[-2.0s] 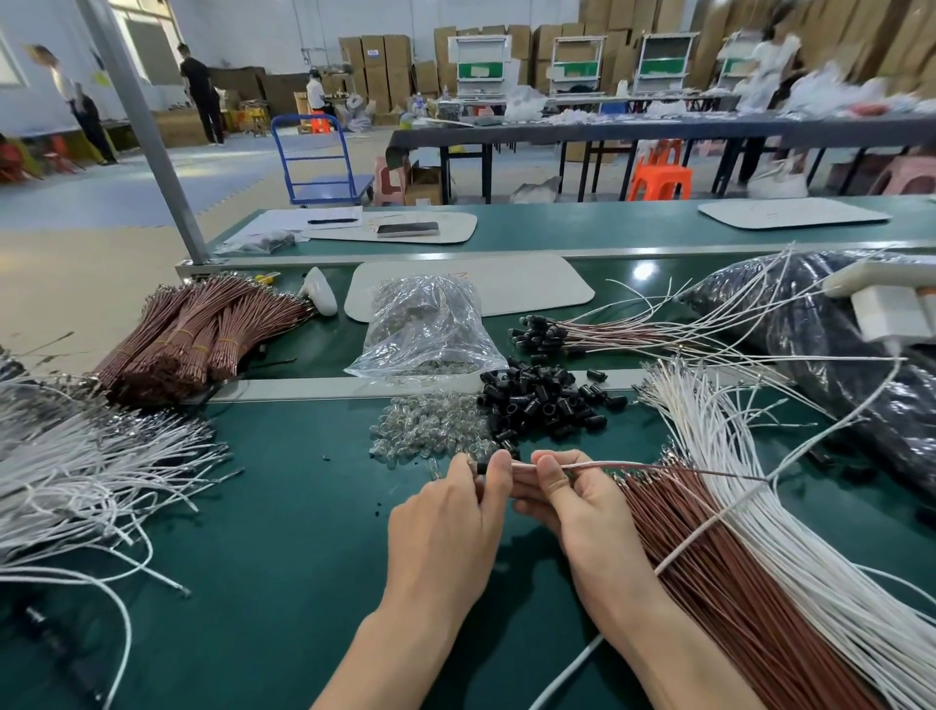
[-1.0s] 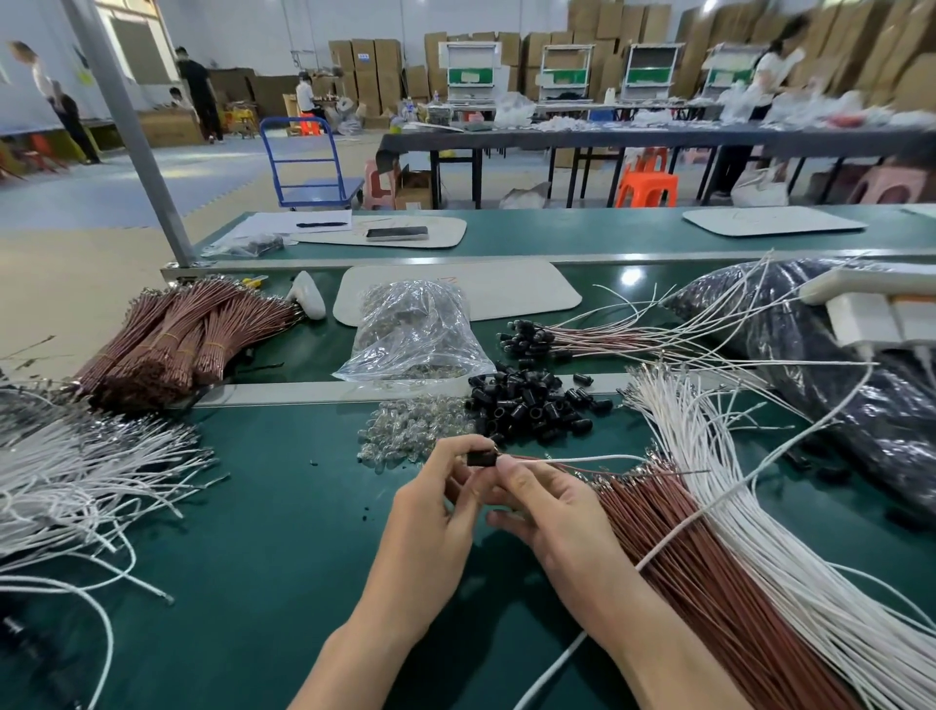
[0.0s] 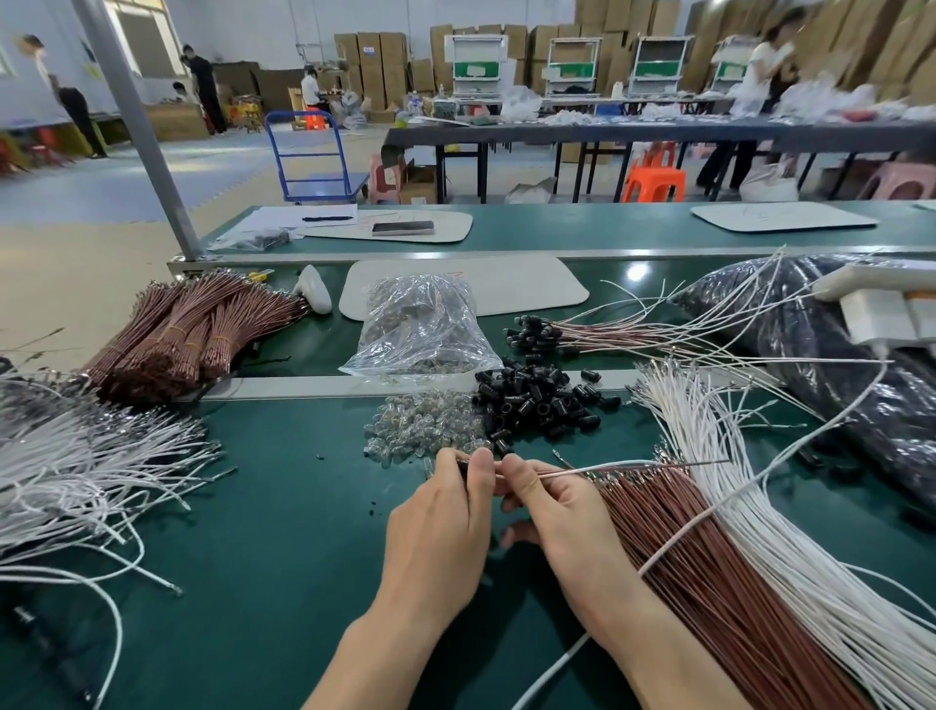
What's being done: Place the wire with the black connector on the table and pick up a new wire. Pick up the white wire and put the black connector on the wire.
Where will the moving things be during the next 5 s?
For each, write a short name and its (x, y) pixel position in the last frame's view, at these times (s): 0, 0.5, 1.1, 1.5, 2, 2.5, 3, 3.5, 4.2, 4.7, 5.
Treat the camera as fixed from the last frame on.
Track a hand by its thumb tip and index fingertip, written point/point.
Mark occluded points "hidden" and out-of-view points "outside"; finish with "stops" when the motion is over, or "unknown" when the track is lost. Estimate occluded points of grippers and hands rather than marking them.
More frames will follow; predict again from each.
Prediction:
brown and white wire pair with black connector: (578, 470) (575, 466) (677, 139) (642, 328) (623, 323) hidden hidden hidden hidden hidden hidden
curved loose white wire: (92, 584) (92, 584) (92, 584) (92, 584) (92, 584) (92, 584) (92, 584) (92, 584) (92, 584) (91, 571) (124, 565)
left hand: (482, 458)/(479, 488) (444, 427)/(461, 468) (517, 219)/(515, 202) (555, 309)/(550, 303) (503, 377)/(490, 333) (199, 484)/(209, 469) (216, 455)/(215, 450) outside (31, 501)/(39, 510) (0, 566)/outside (79, 539)/(70, 545)
right hand: (503, 455)/(475, 462) (528, 440)/(497, 450) (747, 99)/(732, 90) (668, 311)/(660, 321) (639, 313)/(617, 305) (483, 467)/(483, 423) (489, 468)/(490, 431) (464, 470)/(469, 432) (504, 462)/(493, 434) (489, 462)/(486, 434) (489, 462)/(486, 434)

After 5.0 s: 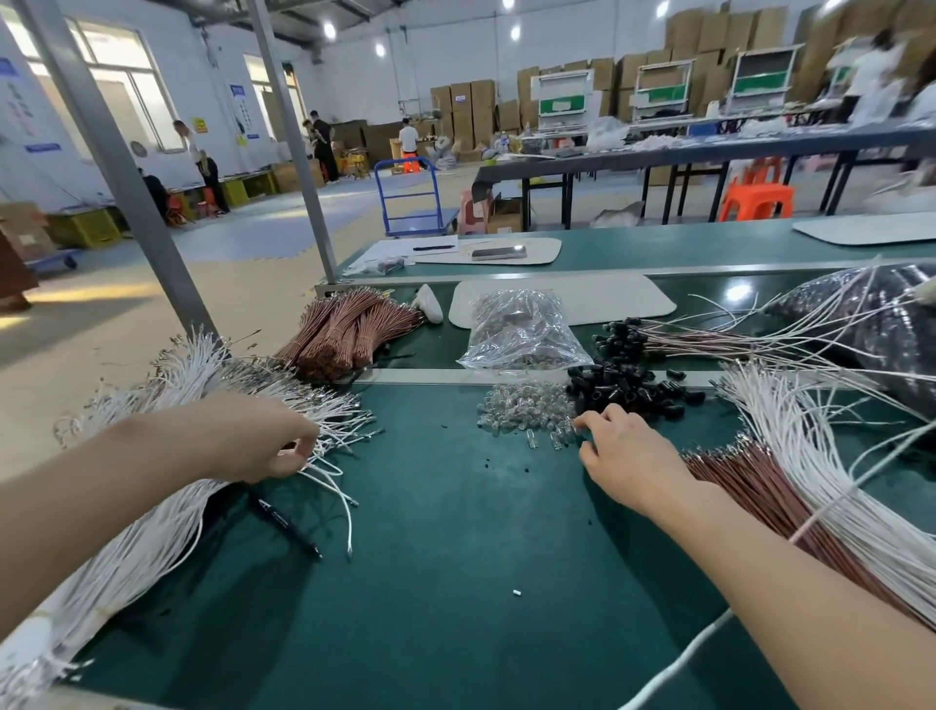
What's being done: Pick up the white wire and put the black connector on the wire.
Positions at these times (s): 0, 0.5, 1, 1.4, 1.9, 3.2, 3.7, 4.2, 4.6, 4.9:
curved loose white wire: (322, 482) (355, 430) (368, 429) (376, 429) (373, 465) stops
black connector: hidden hidden hidden hidden hidden (659, 373) (850, 380) (861, 382) (852, 364) (822, 393)
white wire: hidden hidden hidden hidden hidden hidden hidden (818, 454) (804, 408) (712, 300)
left hand: (305, 454)/(298, 458) (329, 420)/(317, 430) (360, 369)/(359, 386) (394, 395)/(375, 396) (659, 442)/(653, 430) (673, 387)/(660, 379) (781, 428)/(737, 430) (800, 406)/(791, 426) (797, 301)/(798, 313) (669, 183)/(685, 189)
right hand: (583, 433)/(580, 414) (597, 438)/(586, 415) (588, 429)/(585, 419) (585, 428)/(581, 410) (747, 432)/(738, 398) (686, 392)/(663, 374) (869, 379)/(848, 378) (881, 378)/(862, 375) (874, 358)/(857, 358) (850, 382)/(826, 386)

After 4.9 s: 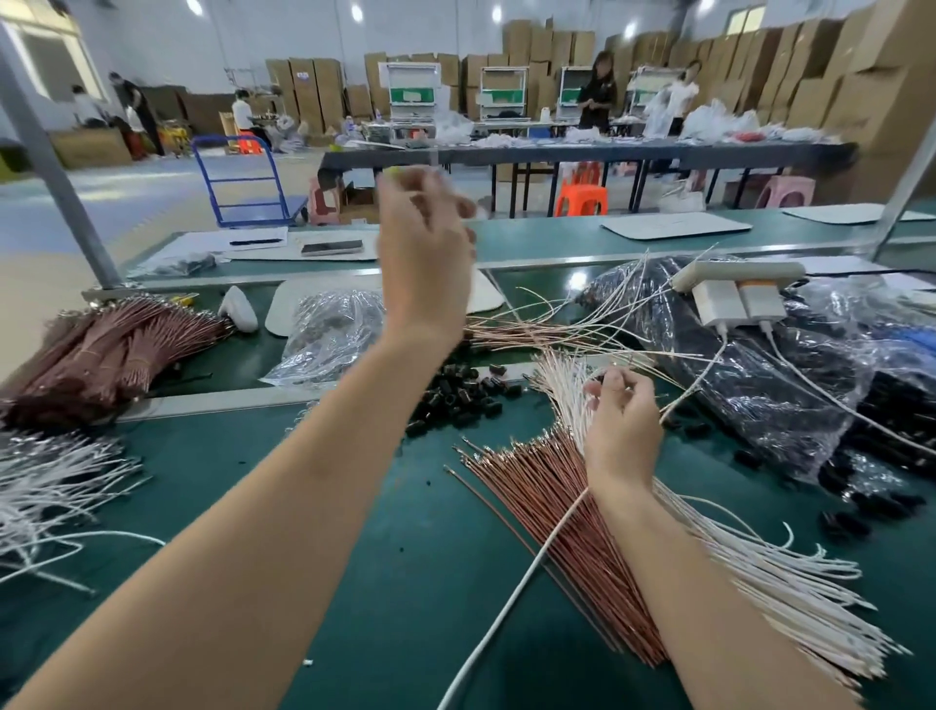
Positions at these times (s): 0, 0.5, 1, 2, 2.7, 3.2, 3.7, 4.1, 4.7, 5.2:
black connector: (603, 379) (421, 420) (432, 406) (452, 392) (424, 404) (430, 403) (398, 423) (400, 409) (582, 358) (578, 366)
white wire: (490, 300) (321, 424) (309, 426) (307, 430) (311, 433) (355, 415) (360, 436) (379, 422) (598, 353) (597, 367)
brown wire: hidden hidden hidden hidden hidden hidden hidden hidden (529, 502) (381, 411)
left hand: (432, 173)/(447, 181) (256, 405)/(274, 406) (323, 417)/(338, 413) (320, 424)/(336, 416) (325, 425)/(339, 421) (324, 418)/(331, 423) (362, 428)/(375, 423) (377, 435)/(383, 424) (541, 477)/(544, 470) (365, 427)/(368, 422)
right hand: (621, 367)/(606, 372) (424, 412)/(396, 404) (434, 412)/(418, 397) (458, 398)/(452, 381) (428, 412)/(420, 389) (435, 411)/(426, 389) (404, 429)/(394, 405) (408, 409)/(397, 384) (582, 364)/(584, 333) (576, 369)/(578, 352)

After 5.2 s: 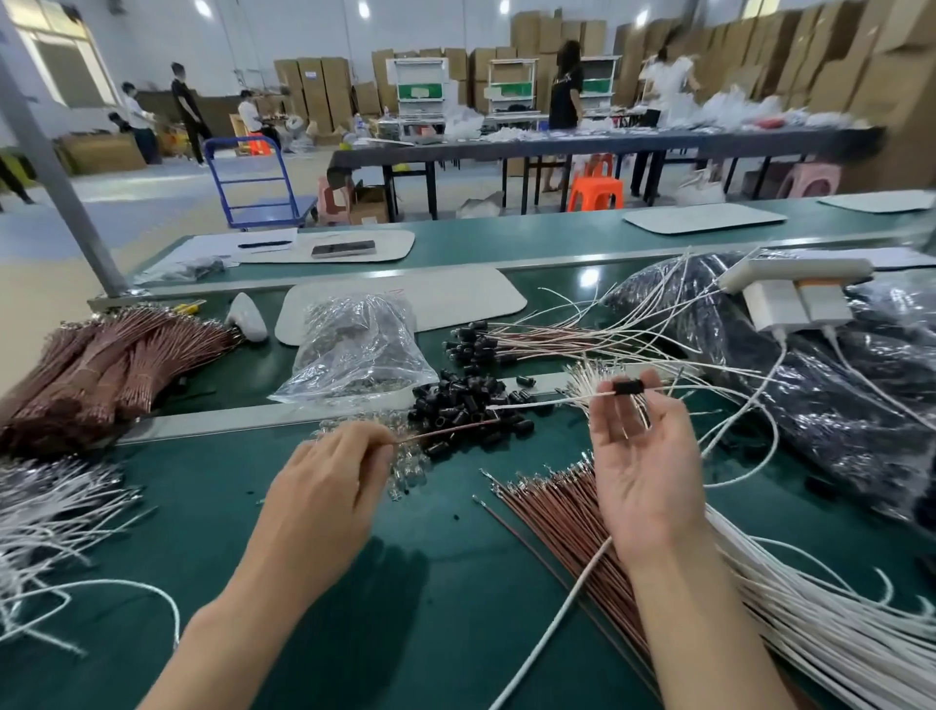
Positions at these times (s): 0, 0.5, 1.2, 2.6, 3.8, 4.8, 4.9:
black connector: (627, 386) (508, 412) (494, 419) (409, 480) (426, 475) (450, 464) (451, 463)
white wire: (651, 388) (527, 405) (520, 409) (504, 431) stops
brown wire: (402, 439) (392, 455) (397, 462) (497, 424) (527, 429) stops
left hand: (385, 458)/(388, 453) (375, 477)/(378, 471) (373, 480)/(380, 478) (408, 496)/(411, 473) (406, 489)/(415, 482) (411, 487)/(422, 488) (413, 488)/(424, 489)
right hand: (626, 391)/(626, 370) (510, 420)/(507, 390) (499, 424)/(496, 395) (476, 427)/(467, 425) (436, 457)/(422, 448) (437, 468)/(443, 452) (436, 467)/(441, 451)

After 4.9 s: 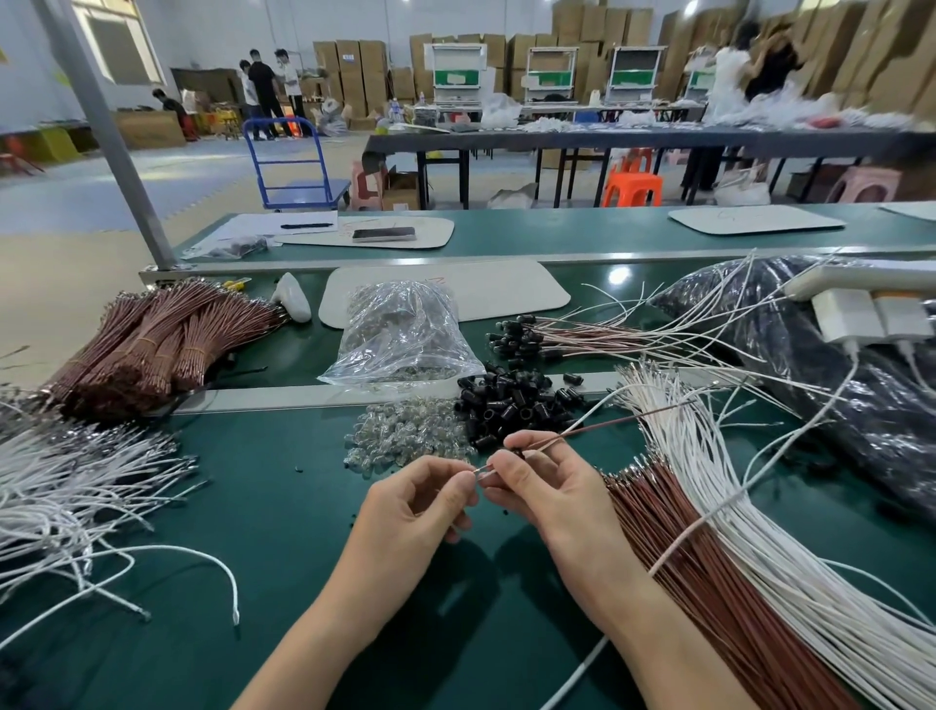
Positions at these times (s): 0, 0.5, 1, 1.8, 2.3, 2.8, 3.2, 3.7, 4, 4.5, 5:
white wire: (573, 426) (567, 422) (573, 430) (577, 436) (582, 441) stops
brown wire: (588, 429) (583, 441) (592, 449) (587, 435) (585, 440) (588, 442) (585, 442) (584, 444) (586, 448) (589, 455) (587, 457)
left hand: (471, 478)/(481, 480) (467, 477)/(480, 484) (469, 477)/(480, 485) (459, 472)/(467, 482) (467, 479)/(475, 486) (463, 471)/(477, 470) (467, 478)/(477, 486) (465, 481)/(476, 490) (460, 478)/(473, 490) stops
right hand: (497, 459)/(501, 443) (478, 476)/(487, 446) (478, 479)/(487, 429) (506, 442)/(496, 460) (478, 471)/(470, 462) (489, 459)/(480, 485) (483, 467)/(479, 492) (481, 474)/(468, 490) (471, 476)/(463, 477) (474, 477)/(467, 479) (472, 475)/(465, 485)

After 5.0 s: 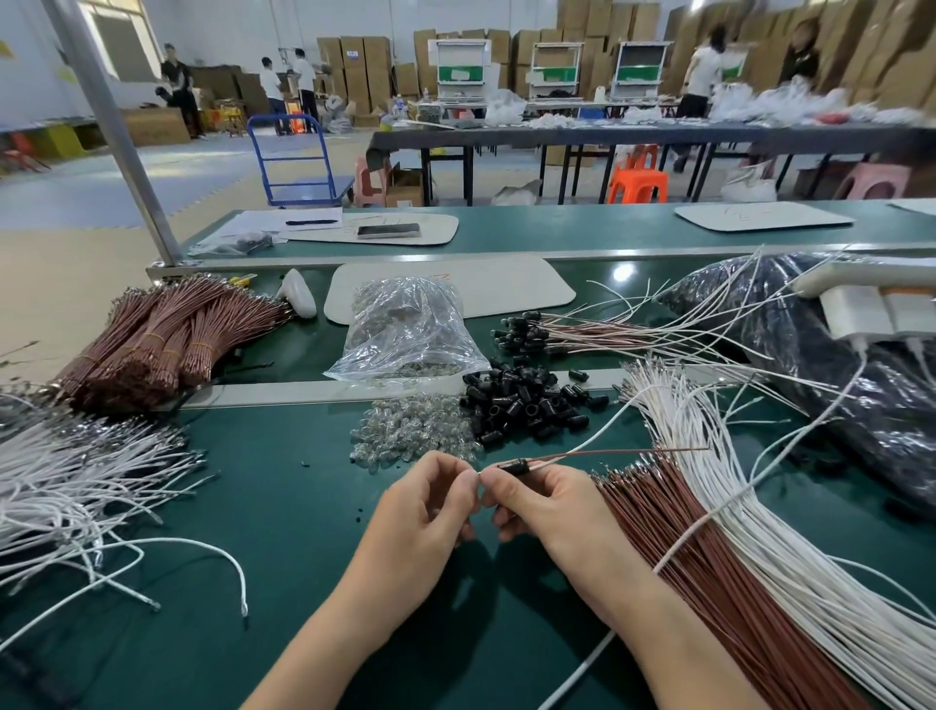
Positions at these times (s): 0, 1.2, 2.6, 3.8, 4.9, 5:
black connector: (515, 468) (536, 453) (527, 455) (519, 465) stops
small clear plastic piece: hidden (391, 432) (481, 468) (474, 476) stops
left hand: (471, 473)/(475, 491) (390, 442)/(406, 423) (471, 473)/(478, 464) (481, 490)/(488, 468) stops
right hand: (479, 470)/(471, 480) (502, 448)/(494, 471) (496, 456)/(486, 467) (478, 466)/(471, 477) (486, 467)/(472, 488) (484, 463)/(469, 480)

